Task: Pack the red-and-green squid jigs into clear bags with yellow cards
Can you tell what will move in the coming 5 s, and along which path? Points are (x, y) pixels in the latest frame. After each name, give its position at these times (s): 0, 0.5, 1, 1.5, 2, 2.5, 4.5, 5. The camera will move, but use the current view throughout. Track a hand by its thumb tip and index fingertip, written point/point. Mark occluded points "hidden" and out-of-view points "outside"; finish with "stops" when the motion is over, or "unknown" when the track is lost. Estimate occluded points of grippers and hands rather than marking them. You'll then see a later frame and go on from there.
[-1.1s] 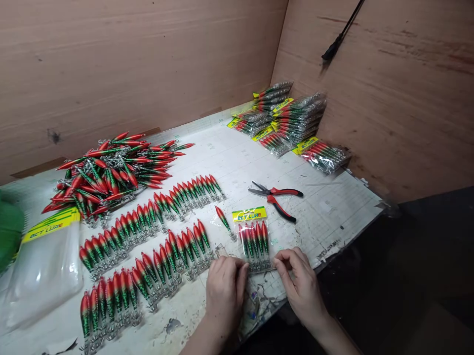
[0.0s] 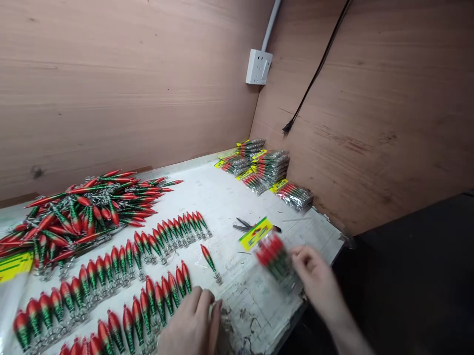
filled clear jig bag with yellow card: hidden (281, 195) (136, 290) stops
red-and-black pliers: (248, 227) (248, 227) (257, 245) (239, 332) (230, 340) (230, 340) (219, 283) (219, 283)
clear bag with yellow card: (11, 296) (11, 296) (11, 296) (11, 296) (11, 296) (11, 296) outside outside
red-and-green squid jig: (210, 260) (211, 272) (206, 282) (192, 317) (183, 327) (167, 343) hidden hidden
left hand: (215, 303)/(212, 307) (206, 259)/(212, 264) (211, 288)/(209, 293) (196, 321)/(207, 300) (199, 320)/(206, 295) (191, 327)/(202, 302) outside outside
right hand: (294, 252)/(297, 263) (287, 194)/(287, 198) (263, 249)/(263, 249) (263, 332)/(265, 338) (256, 340)/(259, 345) (253, 340)/(257, 352) unknown

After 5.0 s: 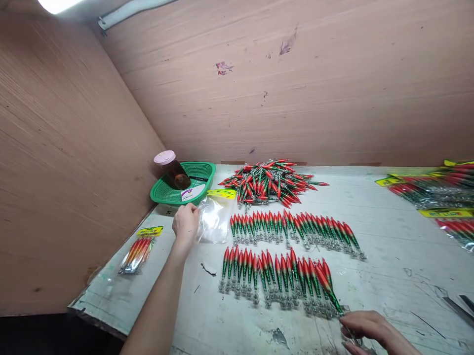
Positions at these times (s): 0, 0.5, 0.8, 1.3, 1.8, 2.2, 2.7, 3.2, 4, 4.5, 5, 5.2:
clear bag with yellow card: (214, 216) (270, 216) (278, 230) (289, 243) (289, 246) (287, 243) (283, 246) (286, 252) (273, 260) (276, 260) (285, 266) (292, 276)
red-and-green squid jig: hidden (276, 280) (296, 263) (294, 256) (295, 253) (296, 254) (281, 258) (274, 262) (250, 260) (264, 259) (272, 272) (284, 283)
red-and-green squid jig: hidden (332, 270) (332, 270) (332, 270) (332, 270) (332, 270) (332, 270) (332, 270) (332, 270) (348, 280) (319, 308) (300, 274)
left hand: (199, 210)/(199, 212) (264, 221)/(255, 228) (277, 237)/(267, 247) (284, 256)/(276, 268) (290, 262)/(287, 267) (289, 263)/(285, 267) (289, 257)/(284, 247) (286, 260)/(295, 258) (259, 248)/(269, 240) (258, 246)/(267, 240) (270, 248)/(279, 244) (279, 255)/(291, 254)

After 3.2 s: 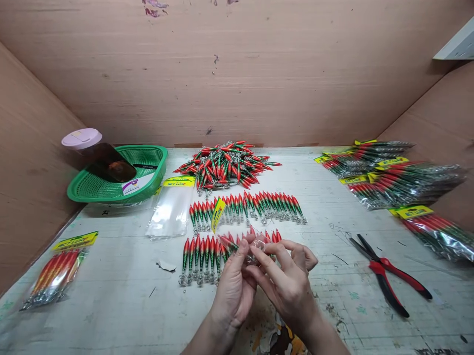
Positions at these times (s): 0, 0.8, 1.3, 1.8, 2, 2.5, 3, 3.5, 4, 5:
clear bag with yellow card: (238, 237) (228, 246) (231, 245) (240, 248) (247, 258) (243, 256) (235, 256) (236, 255) (244, 259) (240, 257)
red-and-green squid jig: (232, 246) (209, 249) (223, 244) (232, 255) (242, 262) (228, 249) stops
red-and-green squid jig: (278, 239) (278, 239) (293, 247) (265, 289) (248, 260) (240, 250) (228, 250) (229, 249) (236, 251) (232, 250)
red-and-green squid jig: hidden (275, 246) (275, 246) (275, 246) (275, 246) (275, 246) (275, 246) (294, 244) (266, 293) (239, 248)
red-and-green squid jig: hidden hidden (268, 245) (268, 245) (268, 245) (268, 245) (268, 245) (289, 246) stops
left hand: (244, 240)/(252, 236) (218, 234)/(228, 224) (217, 232)/(226, 224) (229, 232)/(237, 226) (238, 237)/(248, 233) (243, 242)/(252, 237) (228, 238)/(238, 231) (233, 239)/(240, 233) (239, 239)/(247, 234) (237, 240)/(242, 233)
right hand: (256, 264)/(252, 248) (293, 261)/(288, 256) (302, 272)/(298, 268) (287, 329)/(282, 326) (279, 291)/(263, 279) (276, 284)/(267, 274) (285, 271)/(279, 270) (304, 268)/(300, 270) (293, 340)/(292, 342) (297, 269)/(288, 264)

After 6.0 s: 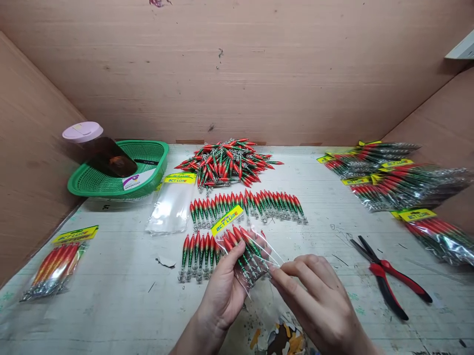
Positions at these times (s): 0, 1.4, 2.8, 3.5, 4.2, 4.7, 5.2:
clear bag with yellow card: (244, 252) (237, 252) (295, 258) (309, 261) (309, 261) (320, 272) (362, 287)
red-and-green squid jig: (245, 248) (236, 245) hidden hidden hidden hidden hidden
red-and-green squid jig: (253, 247) (242, 242) hidden hidden hidden hidden hidden
red-and-green squid jig: hidden (269, 290) (312, 252) (328, 262) (330, 264) (350, 286) (377, 316)
left hand: (245, 242)/(253, 237) (238, 238)/(241, 231) (312, 259)/(306, 253) (314, 301)/(313, 293) (310, 301)/(305, 298) (303, 303)/(299, 290) (340, 354)/(356, 309)
right hand: (285, 280)/(271, 275) (290, 337)/(287, 331) (334, 298)/(326, 296) (306, 309)/(302, 316) (300, 306)/(301, 316) outside outside

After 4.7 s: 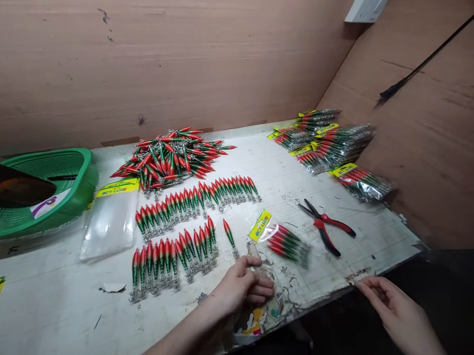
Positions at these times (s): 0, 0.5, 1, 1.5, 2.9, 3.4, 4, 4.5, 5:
clear bag with yellow card: (278, 241) (295, 248) (289, 236) (282, 222) (280, 251) (265, 290) (254, 285) (253, 293) (258, 290)
red-and-green squid jig: hidden hidden hidden hidden (320, 228) (297, 255) (285, 254) (301, 260) (314, 241)
red-and-green squid jig: (285, 251) (301, 270) (321, 295) (328, 293) (366, 257) (345, 205) (295, 218) (300, 213) (300, 213)
left hand: (260, 275)/(258, 264) (290, 306)/(297, 266) (299, 245)/(302, 249) (283, 226)/(282, 225) (311, 249)/(299, 229) (298, 292)/(285, 256) (286, 288)/(272, 253) (280, 293)/(274, 251) (288, 299)/(281, 259)
right hand: (350, 281)/(353, 284) (373, 271)/(371, 284) (367, 235)/(359, 241) (347, 201)/(344, 208) (370, 266)/(367, 258) (381, 221)/(366, 213) (308, 232)/(297, 223) (318, 242)/(311, 237) (336, 227)/(334, 223)

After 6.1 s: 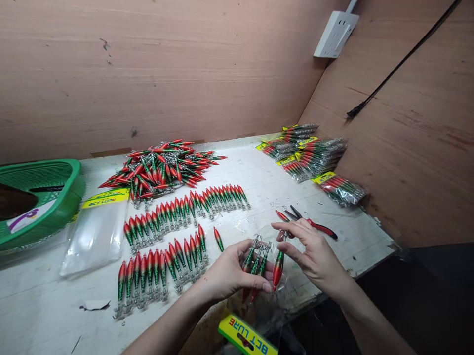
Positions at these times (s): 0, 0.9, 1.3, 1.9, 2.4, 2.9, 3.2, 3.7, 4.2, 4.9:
clear bag with yellow card: (253, 301) (254, 294) (257, 294) (258, 293) (265, 288) (272, 272) (273, 263) (275, 280) (268, 269) (244, 258)
red-and-green squid jig: (278, 268) (267, 275) (273, 279) (274, 284) (276, 276) (286, 272) (282, 276) (283, 280) (274, 265) (250, 254)
left hand: (278, 292)/(268, 258) (276, 278)/(264, 253) (271, 276)/(259, 247) (275, 280)/(262, 250) (282, 300)/(278, 264) (286, 289)/(285, 264) (292, 311)/(292, 272) (295, 313)/(301, 285) (292, 290)/(284, 273) (263, 272)/(255, 258)
right hand: (277, 243)/(271, 231) (275, 251)/(277, 248) (269, 258)/(268, 257) (265, 261)/(263, 272) (274, 251)/(270, 259) (285, 239)/(279, 243) (278, 245)/(276, 251) (272, 249)/(265, 250) (271, 246)/(275, 249) (282, 216)/(277, 214)

